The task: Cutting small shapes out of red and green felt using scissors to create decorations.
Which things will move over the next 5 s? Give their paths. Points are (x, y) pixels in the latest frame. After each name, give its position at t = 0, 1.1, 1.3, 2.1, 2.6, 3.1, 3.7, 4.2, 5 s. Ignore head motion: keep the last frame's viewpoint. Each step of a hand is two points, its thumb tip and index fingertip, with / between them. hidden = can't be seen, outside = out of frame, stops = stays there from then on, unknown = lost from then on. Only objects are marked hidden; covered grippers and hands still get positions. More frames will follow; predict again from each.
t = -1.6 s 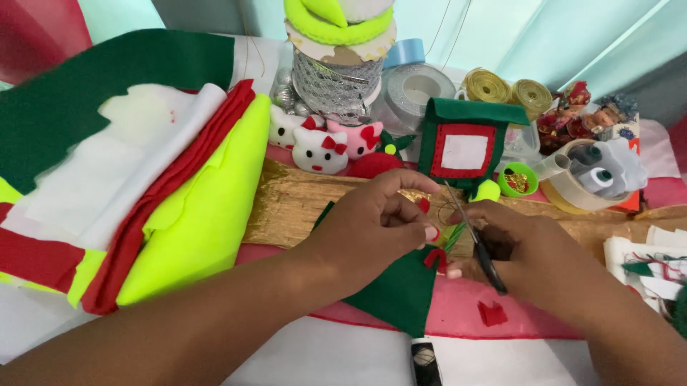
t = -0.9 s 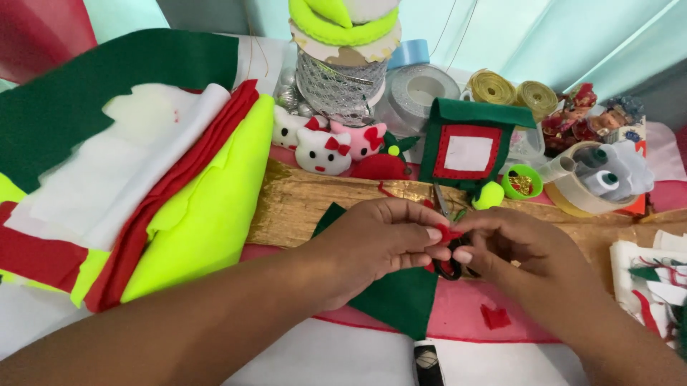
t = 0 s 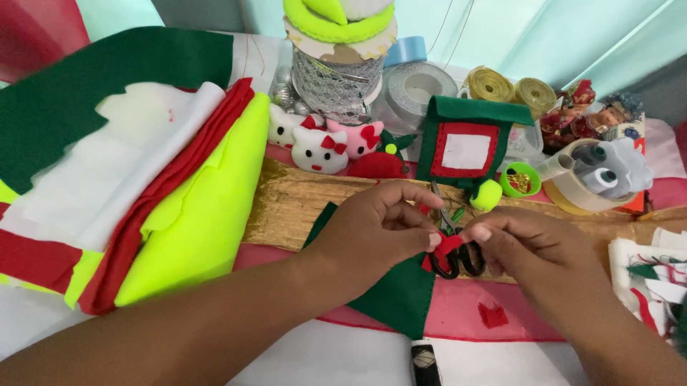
black-handled scissors: (453, 236) (451, 234) (448, 236) (466, 232) (449, 249) stops
small red felt heart: (448, 242) (438, 237) (429, 230) (423, 209) (428, 213) stops
left hand: (439, 237)/(442, 209) (436, 231)/(443, 208) (415, 224)/(441, 211) (420, 208)/(425, 182) (425, 211)/(427, 185) stops
right hand: (480, 225)/(465, 246) (461, 250)/(459, 230) (452, 265)/(452, 233) (465, 256)/(458, 216) (451, 269)/(432, 252) (439, 272)/(428, 248) (439, 272)/(430, 245) (444, 271)/(433, 248) (438, 270)/(431, 245)

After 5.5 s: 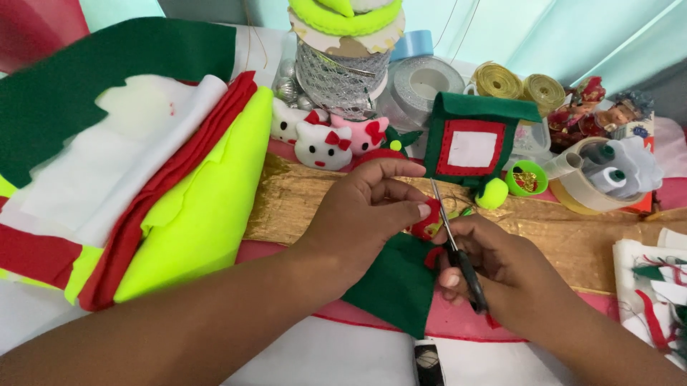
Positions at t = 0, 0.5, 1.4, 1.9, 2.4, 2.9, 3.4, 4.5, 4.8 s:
black-handled scissors: (455, 250) (452, 249) (481, 234) (467, 243) (462, 246) (481, 275) stops
small red felt heart: (432, 210) (426, 206) (428, 206) (443, 238) (442, 245) (464, 230) (473, 226) (458, 231) (498, 219)
dark green felt rectangle: (392, 276) (392, 276) (392, 276) (392, 276) (392, 276) (392, 276) (394, 284) (482, 206) (472, 184)
left hand: (427, 209)/(427, 175) (421, 198)/(421, 169) (420, 199)/(414, 158) (433, 225)/(438, 193) (424, 240)/(449, 201) (391, 207)/(412, 180) (367, 218)/(404, 161) (455, 241)/(465, 209) (433, 210)/(435, 190)
right hand: (440, 273)/(435, 245) (438, 276)/(433, 249) (459, 259)/(469, 206) (482, 262)/(475, 233) (477, 271)/(454, 238) (475, 235)/(472, 233) (487, 229)/(484, 235) (475, 235)/(475, 230) (515, 220)/(519, 219)

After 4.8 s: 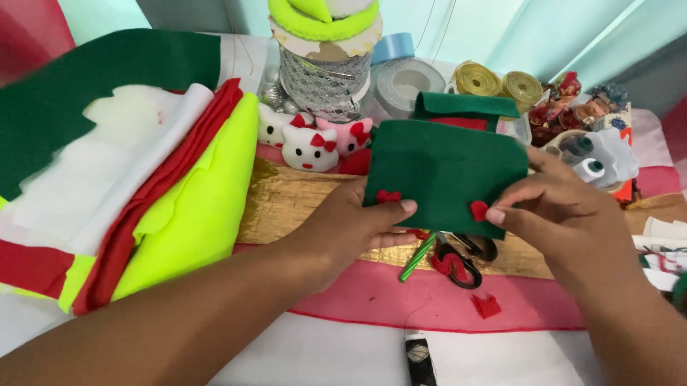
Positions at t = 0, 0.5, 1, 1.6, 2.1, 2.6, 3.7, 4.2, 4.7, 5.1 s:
small red felt heart: (480, 211) (486, 217) (483, 220) (482, 223) (482, 222) (482, 213) (489, 209) (477, 218) (470, 238) (453, 259)
dark green felt rectangle: (445, 177) (443, 191) (439, 194) (438, 195) (437, 194) (434, 185) (438, 182) (439, 189) (437, 209) (434, 216)
left hand: (415, 204)/(419, 186) (407, 224)/(415, 207) (393, 187)/(401, 186) (386, 187)/(399, 186) (386, 187)/(392, 188) (388, 184)/(400, 175) (382, 162)/(399, 159) (382, 166)/(404, 163) (385, 176)/(379, 106) (445, 269)/(419, 249)
right hand: (495, 212)/(499, 210) (497, 214)/(504, 213) (493, 219)/(499, 219) (494, 224)/(501, 223) (493, 222)/(499, 223) (515, 194)/(512, 163) (502, 214)/(522, 125) (486, 226)/(503, 133) (482, 245)/(489, 157) (464, 266)/(484, 183)

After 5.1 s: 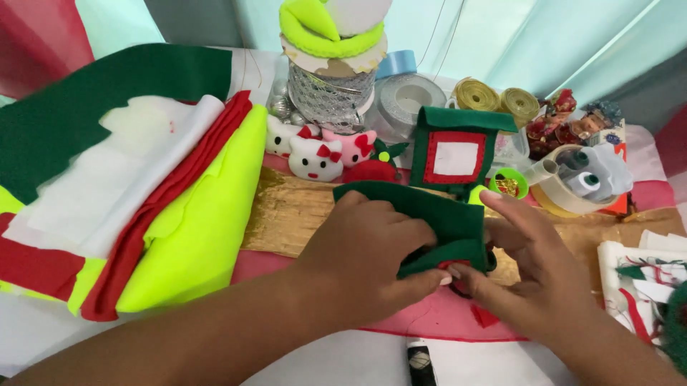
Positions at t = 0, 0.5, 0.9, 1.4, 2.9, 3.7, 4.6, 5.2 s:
small red felt heart: (453, 267) (423, 203) (399, 239) (396, 257) hidden (408, 271) (408, 271) hidden
dark green felt rectangle: (435, 225) (401, 199) (368, 258) (363, 274) (332, 237) stops
sewing needle with thread: hidden hidden hidden (462, 221) (455, 238) (390, 178) (527, 188) (479, 256)
left hand: (445, 277)/(420, 257) (410, 204)/(397, 217) (398, 233)/(386, 220) (391, 253)/(363, 251) (443, 243)/(459, 241) (374, 153)/(381, 160) (396, 176)/(403, 190) (467, 283)/(492, 308)
right hand: (463, 275)/(482, 195) (526, 199)/(528, 182) (478, 220)/(466, 216) (464, 233)/(473, 232) (457, 266)/(447, 260) (495, 228)/(492, 242) (550, 180)/(555, 194) (515, 275)/(494, 268)

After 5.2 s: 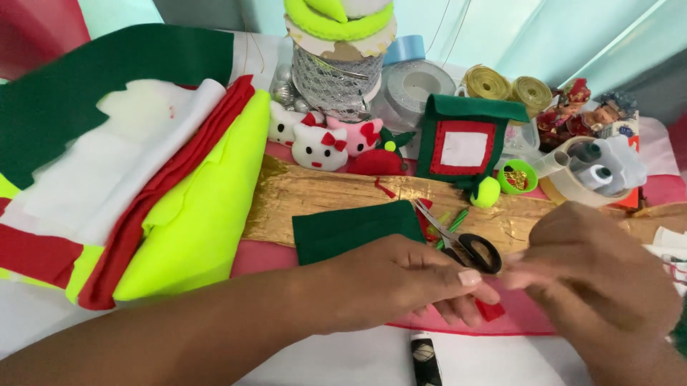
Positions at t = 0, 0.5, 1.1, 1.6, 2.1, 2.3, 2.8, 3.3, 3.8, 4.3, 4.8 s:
sewing needle with thread: (489, 248) (447, 305) (442, 304) (442, 303) (443, 305) (442, 307) (447, 299) (449, 295) (454, 295) (459, 287) (469, 293)
left hand: (476, 276)/(500, 303) (459, 245)/(467, 257) (449, 227)/(465, 236) (447, 223)/(456, 229) (438, 270)/(413, 293) (439, 278)/(409, 299) (455, 262)/(454, 280) (450, 254)/(459, 259) (445, 257)/(454, 260) (445, 255)/(453, 257) (438, 250)/(456, 240)
right hand: (526, 269)/(504, 262) (476, 293)/(474, 277) (482, 253)/(477, 254) (461, 252)/(458, 250) (465, 275)/(457, 288) (468, 278)/(460, 294) (482, 271)/(474, 267) (476, 256)/(472, 253) (470, 258)/(470, 252) (469, 254)/(474, 245) (469, 247)/(462, 237)

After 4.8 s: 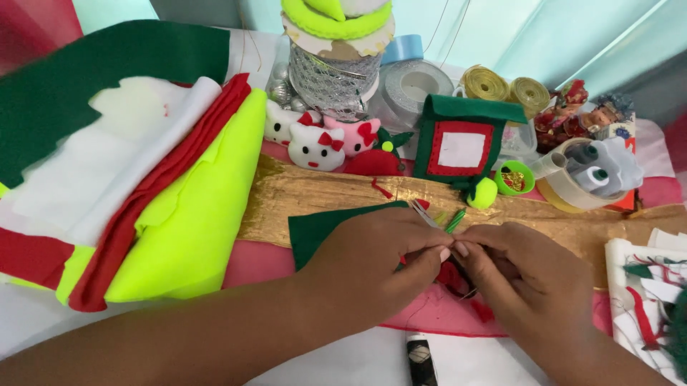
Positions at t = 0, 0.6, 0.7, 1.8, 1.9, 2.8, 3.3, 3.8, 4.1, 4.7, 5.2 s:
left hand: (436, 251)/(454, 241) (449, 256)/(456, 248) (446, 251)/(452, 244) (426, 249)/(430, 246) (427, 252)/(427, 251) (432, 273)/(428, 271) (441, 233)/(440, 248) (451, 239)/(454, 253) (447, 234)/(453, 239) (441, 224)/(451, 232) (449, 239)/(454, 227)
right hand: (468, 249)/(461, 238) (467, 242)/(454, 245) (464, 243)/(453, 248) (460, 252)/(448, 250) (464, 248)/(454, 256) (492, 225)/(483, 224) (478, 253)/(468, 245) (459, 264)/(446, 253) (460, 268)/(448, 253) (446, 276)/(437, 270) (499, 240)/(491, 233)

